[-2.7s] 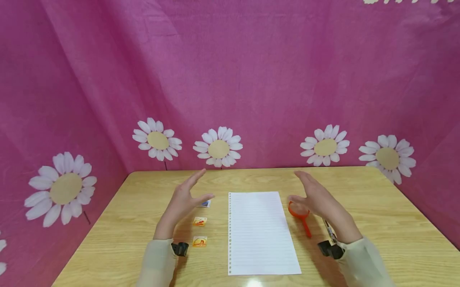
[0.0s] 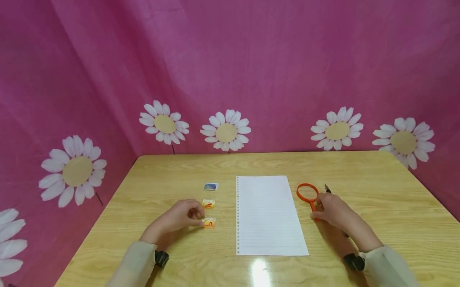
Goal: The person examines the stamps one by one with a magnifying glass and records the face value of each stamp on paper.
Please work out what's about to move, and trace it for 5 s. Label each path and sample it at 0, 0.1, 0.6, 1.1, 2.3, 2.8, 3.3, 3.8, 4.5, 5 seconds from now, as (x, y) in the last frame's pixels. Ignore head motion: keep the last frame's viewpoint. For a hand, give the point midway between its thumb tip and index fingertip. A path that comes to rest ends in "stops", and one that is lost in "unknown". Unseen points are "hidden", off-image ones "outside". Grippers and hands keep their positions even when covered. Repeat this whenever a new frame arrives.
orange magnifying glass: (309, 196) (309, 196) (309, 195) (307, 195) (308, 195) (308, 194) (306, 196) (302, 197) (294, 201) (286, 204)

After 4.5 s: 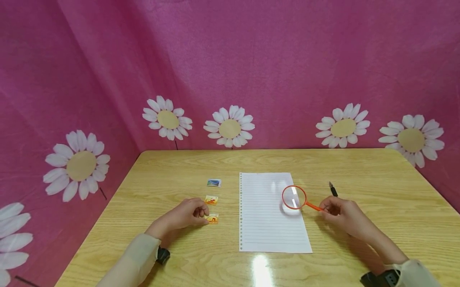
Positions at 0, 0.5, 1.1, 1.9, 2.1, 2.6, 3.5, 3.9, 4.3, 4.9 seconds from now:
orange magnifying glass: (298, 199) (289, 202) (278, 205) (268, 208) (266, 209) (258, 211) (245, 216) (239, 218) (233, 218) (227, 219)
right hand: (318, 208) (311, 210) (300, 213) (290, 215) (288, 215) (280, 217) (268, 221) (263, 221) (258, 221) (251, 221)

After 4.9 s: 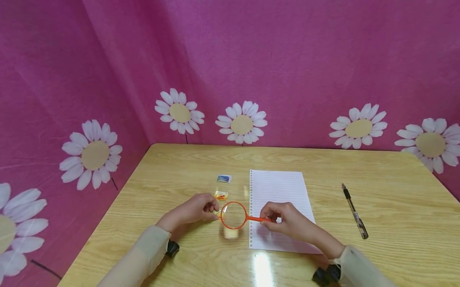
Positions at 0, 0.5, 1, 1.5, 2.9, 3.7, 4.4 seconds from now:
orange magnifying glass: (238, 216) (235, 216) (235, 216) (234, 216) (236, 217) (245, 215) (254, 214)
right hand: (263, 219) (260, 219) (259, 219) (259, 219) (261, 219) (269, 219) (278, 219)

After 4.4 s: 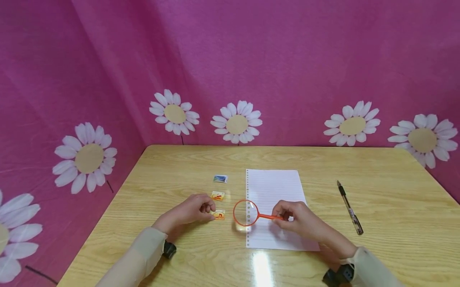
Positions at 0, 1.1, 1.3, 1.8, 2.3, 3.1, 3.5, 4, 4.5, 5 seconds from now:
orange magnifying glass: (250, 214) (261, 212) (264, 211) (269, 211) (273, 212) (279, 212) (282, 212) (284, 213) (289, 213) (294, 212)
right hand: (274, 217) (284, 216) (286, 216) (292, 216) (296, 216) (302, 217) (305, 218) (307, 218) (312, 218) (317, 218)

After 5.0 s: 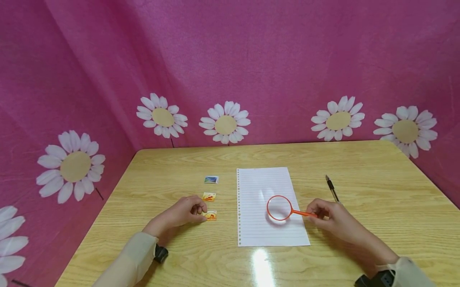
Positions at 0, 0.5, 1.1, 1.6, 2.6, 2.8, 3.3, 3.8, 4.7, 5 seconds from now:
orange magnifying glass: (284, 209) (289, 209) (296, 209) (304, 208) (310, 199) (310, 195) (313, 189) stops
right hand: (306, 214) (311, 214) (320, 214) (327, 214) (332, 208) (331, 204) (331, 198) (331, 196) (325, 205) (322, 207)

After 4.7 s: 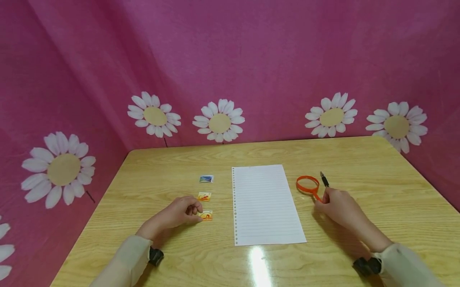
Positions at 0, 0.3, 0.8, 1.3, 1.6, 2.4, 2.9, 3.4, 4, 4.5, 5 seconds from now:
left hand: (206, 213) (206, 213) (205, 213) (205, 213) (206, 210) (221, 215) (231, 222) (237, 227) (241, 233) stops
right hand: (320, 202) (317, 204) (314, 206) (311, 207) (312, 201) (315, 190) (319, 183) (323, 180) stops

